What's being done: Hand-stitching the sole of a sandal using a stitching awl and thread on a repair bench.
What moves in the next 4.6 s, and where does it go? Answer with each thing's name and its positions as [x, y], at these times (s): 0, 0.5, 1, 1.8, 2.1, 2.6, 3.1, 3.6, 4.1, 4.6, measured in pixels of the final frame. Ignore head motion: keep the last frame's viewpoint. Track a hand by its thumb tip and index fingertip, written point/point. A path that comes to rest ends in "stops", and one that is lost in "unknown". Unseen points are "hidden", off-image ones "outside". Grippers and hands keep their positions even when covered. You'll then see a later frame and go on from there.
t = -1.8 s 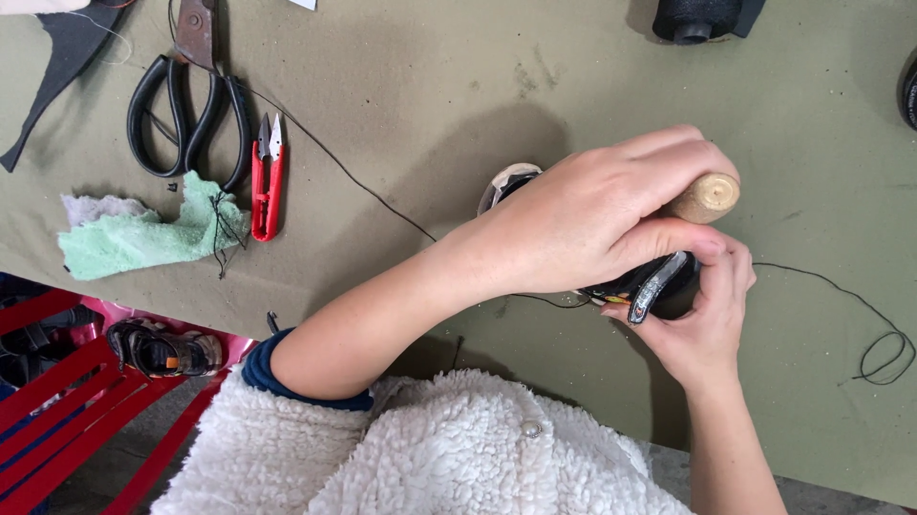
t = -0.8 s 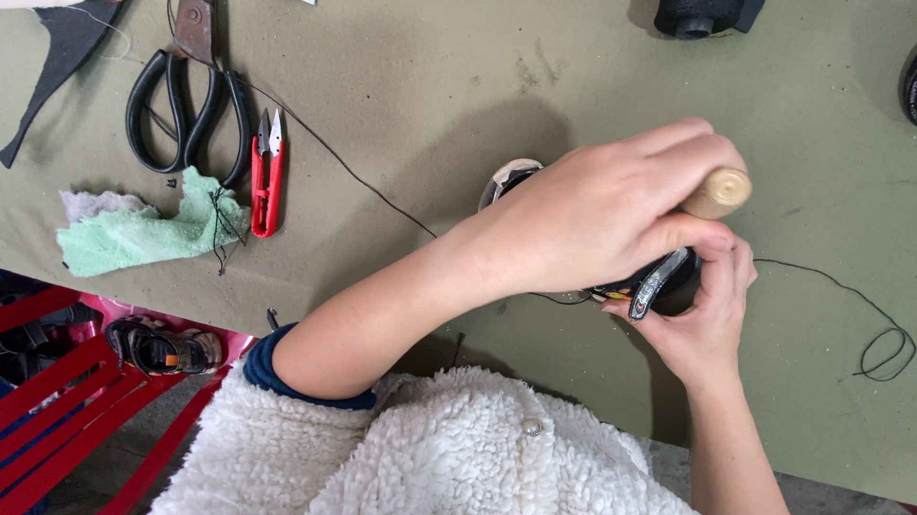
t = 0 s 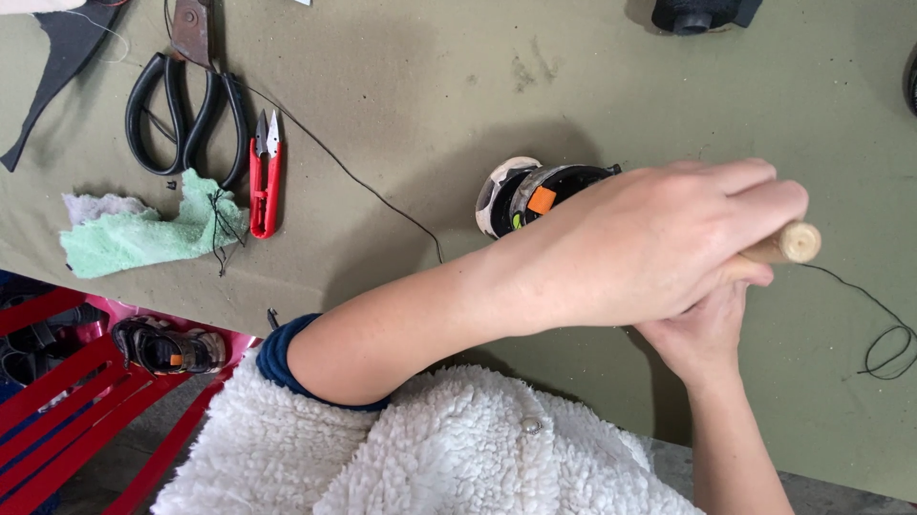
child's sandal with camouflage sole: [559, 192] [561, 192] [562, 193] [560, 186] [561, 185] [563, 191] [613, 251] [526, 340] [547, 335] [556, 336]
wooden-handled stitching awl: [774, 246] [793, 255] [791, 296] [782, 290] [776, 279] [779, 281] [709, 339] [451, 395] [455, 375] [467, 374]
left hand: [762, 266]/[747, 245] [756, 251]/[763, 255] [727, 275]/[764, 296] [731, 264]/[736, 289] [737, 261]/[739, 280] [732, 262]/[736, 280] [717, 341]/[715, 339] [423, 417]/[410, 411] [437, 383]/[450, 360] [451, 381]/[463, 357]
right hand: [621, 293]/[684, 237] [620, 273]/[671, 229] [626, 273]/[671, 237] [626, 291]/[657, 283] [621, 291]/[660, 274] [629, 287]/[653, 262] [657, 321]/[737, 243] [575, 434]/[549, 315] [561, 468]/[597, 317] [576, 478]/[616, 317]

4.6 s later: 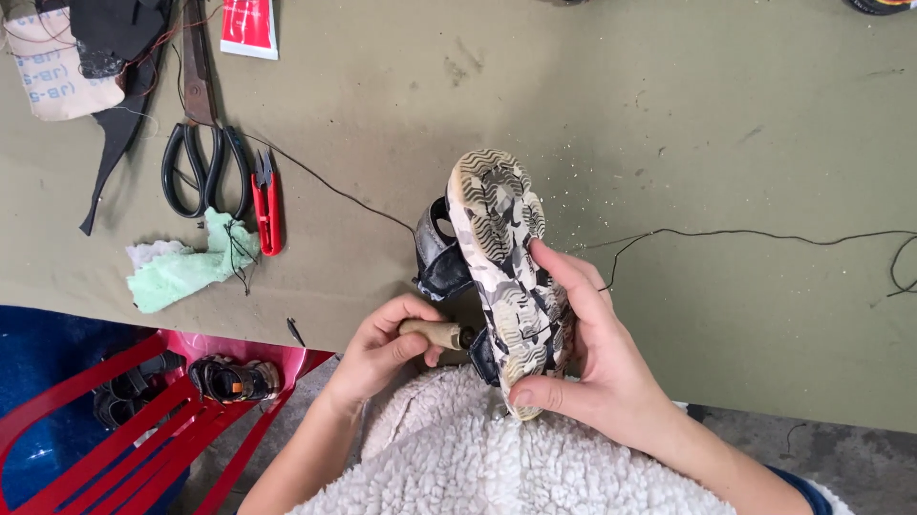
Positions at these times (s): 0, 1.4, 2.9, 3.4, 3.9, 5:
child's sandal with camouflage sole: [502, 279] [529, 248] [508, 241] [518, 222] [535, 228] [545, 230]
wooden-handled stitching awl: [440, 335] [469, 313] [477, 314] [480, 294] [483, 289] [496, 291]
long black stitching thread: [659, 230] [659, 230] [659, 230] [659, 230] [659, 230] [712, 228]
left hand: [424, 341]/[436, 320] [462, 324]/[476, 306] [492, 331]/[482, 305] [486, 296]/[471, 286] [501, 306]/[483, 276] [512, 307]/[494, 279]
right hand: [511, 391]/[538, 244] [529, 388]/[575, 241] [523, 374]/[536, 225] [523, 338]/[545, 208] [593, 283]/[577, 217] [748, 227]/[732, 227]

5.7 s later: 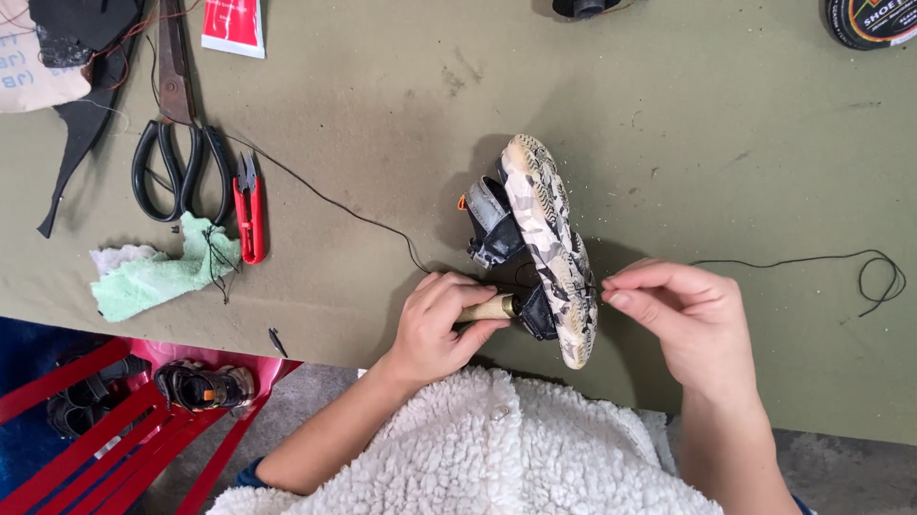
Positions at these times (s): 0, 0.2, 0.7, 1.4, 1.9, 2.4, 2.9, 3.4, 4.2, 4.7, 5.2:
child's sandal with camouflage sole: [542, 249] [542, 250] [541, 249] [544, 248] [548, 244] [582, 231] [595, 232] [601, 231] [588, 234] stops
wooden-handled stitching awl: [493, 308] [493, 307] [492, 307] [494, 307] [507, 304] [550, 299] [567, 301] [572, 313] [560, 319] [561, 323] [557, 326]
long black stitching thread: [605, 289] [598, 290] [592, 298] [593, 300] [606, 293] [737, 271] [750, 272] stops
left hand: [507, 324]/[490, 293] [507, 323]/[489, 295] [506, 323]/[488, 294] [507, 321]/[491, 295] [521, 322]/[504, 292] [561, 310]/[551, 284] [570, 317]/[576, 282] [551, 326]/[564, 322] [560, 346]/[552, 317] [558, 346]/[553, 323] [544, 328]/[558, 323]
right hand: [614, 301]/[617, 285] [602, 306]/[603, 291] [591, 311]/[600, 302] [592, 316]/[601, 306] [611, 319]/[613, 294] [665, 307]/[655, 275] [623, 303]/[659, 263] [652, 286]/[674, 260] [656, 278]/[666, 256] [660, 278]/[661, 254] [660, 278]/[657, 252]

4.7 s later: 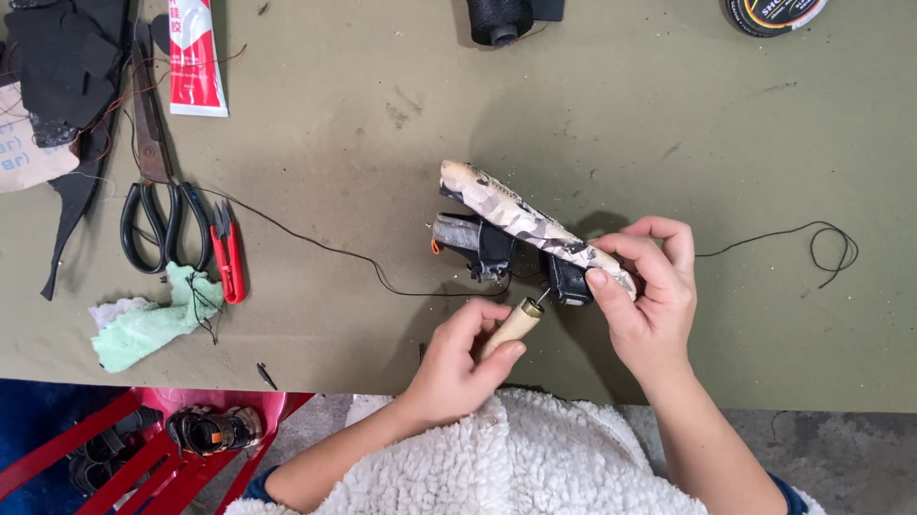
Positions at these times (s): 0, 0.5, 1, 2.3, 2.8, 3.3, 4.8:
child's sandal with camouflage sole: [527, 236] [523, 235] [521, 235] [580, 192] [575, 195] [572, 194] [485, 247]
wooden-handled stitching awl: [517, 323] [512, 327] [509, 329] [495, 305] [508, 278] [521, 278] [387, 138]
left hand: [516, 346]/[511, 325] [498, 329]/[514, 324] [493, 334]/[510, 329] [489, 322]/[489, 306] [494, 286]/[509, 268] [500, 280]/[520, 270] [407, 158]/[430, 112]
right hand: [593, 269]/[596, 247] [591, 269]/[590, 245] [592, 269]/[586, 247] [668, 229]/[651, 216] [666, 230]/[646, 212] [662, 230]/[643, 209] [521, 309]/[549, 271]

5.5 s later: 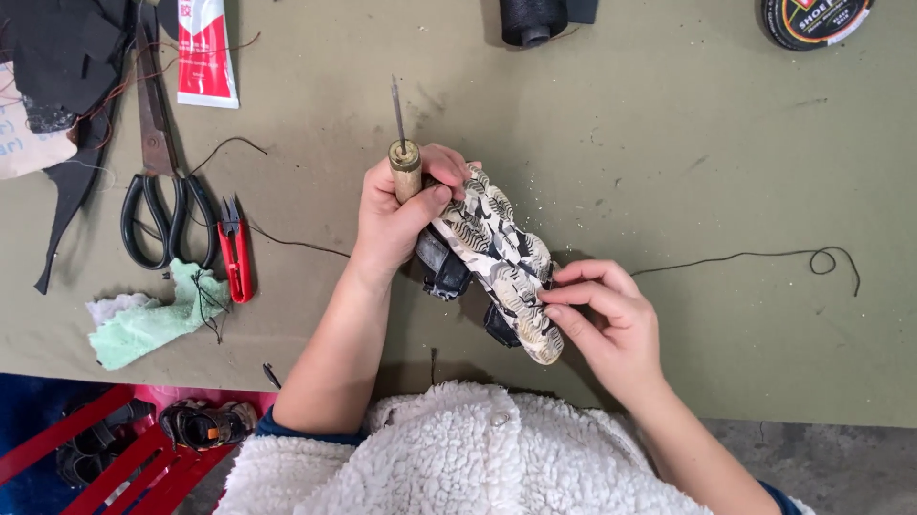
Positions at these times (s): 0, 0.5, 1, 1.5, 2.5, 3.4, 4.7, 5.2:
child's sandal with camouflage sole: [494, 265] [499, 256] [504, 269] [504, 266] [569, 262] [624, 268] [574, 227] [523, 264]
wooden-handled stitching awl: [405, 166] [415, 162] [414, 178] [413, 177] [495, 127] [667, 122] [470, 248] [493, 323]
long black stitching thread: [645, 270] [633, 264] [675, 302] [651, 299] [669, 227] [658, 197] [665, 220] [655, 268]
left hand: [453, 193]/[452, 183] [458, 184]/[456, 180] [457, 193]/[458, 200] [457, 189]/[453, 199] [534, 166]/[519, 140] [605, 152]/[603, 150] [499, 253]/[470, 266] [509, 320]/[511, 278]
right hand: [548, 310]/[546, 294] [581, 283]/[574, 300] [763, 306]/[745, 287] [809, 259]/[783, 261] [627, 245]/[622, 252] [678, 214]/[682, 230] [700, 247]/[699, 255] [660, 289]/[646, 286]

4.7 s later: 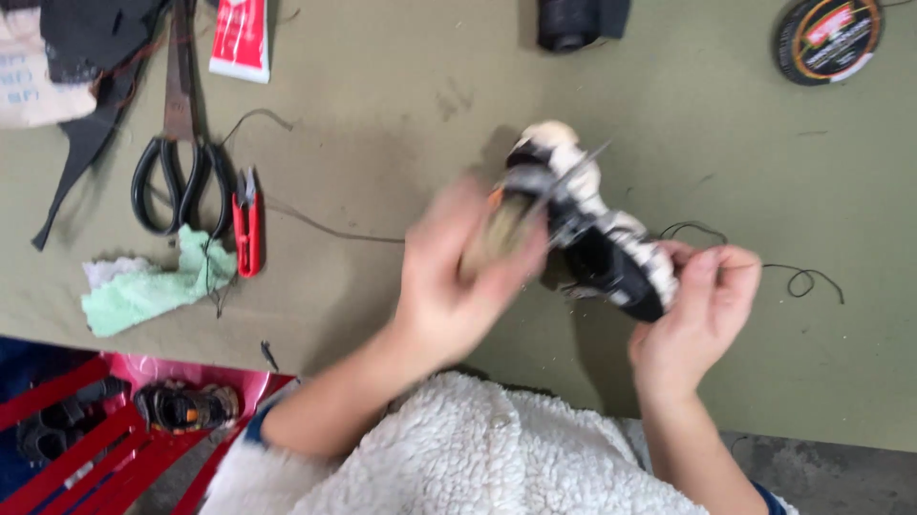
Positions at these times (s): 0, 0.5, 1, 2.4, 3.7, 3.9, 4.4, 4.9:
child's sandal with camouflage sole: [590, 229] [539, 259] [524, 253] [539, 246] [572, 241] [564, 240] [534, 254] [535, 250]
wooden-handled stitching awl: [509, 229] [504, 316] [509, 288] [481, 277] [435, 281] [417, 324] [510, 324] [491, 312]
long black stitching thread: [681, 226] [664, 271] [656, 258] [651, 246] [475, 265] [633, 247] stops
left hand: [536, 236]/[506, 247] [518, 314]/[525, 273] [519, 304]/[508, 301] [510, 279]/[514, 275] [427, 293]/[422, 282] [444, 305]/[450, 289] [510, 309]/[516, 301] [502, 297]/[526, 280]
right hand: [711, 255]/[708, 263] [671, 291]/[657, 288] [652, 275]/[645, 281] [538, 338]/[628, 247] [583, 326]/[628, 260] [580, 331]/[625, 262] [550, 334]/[601, 265] [548, 330]/[592, 306]

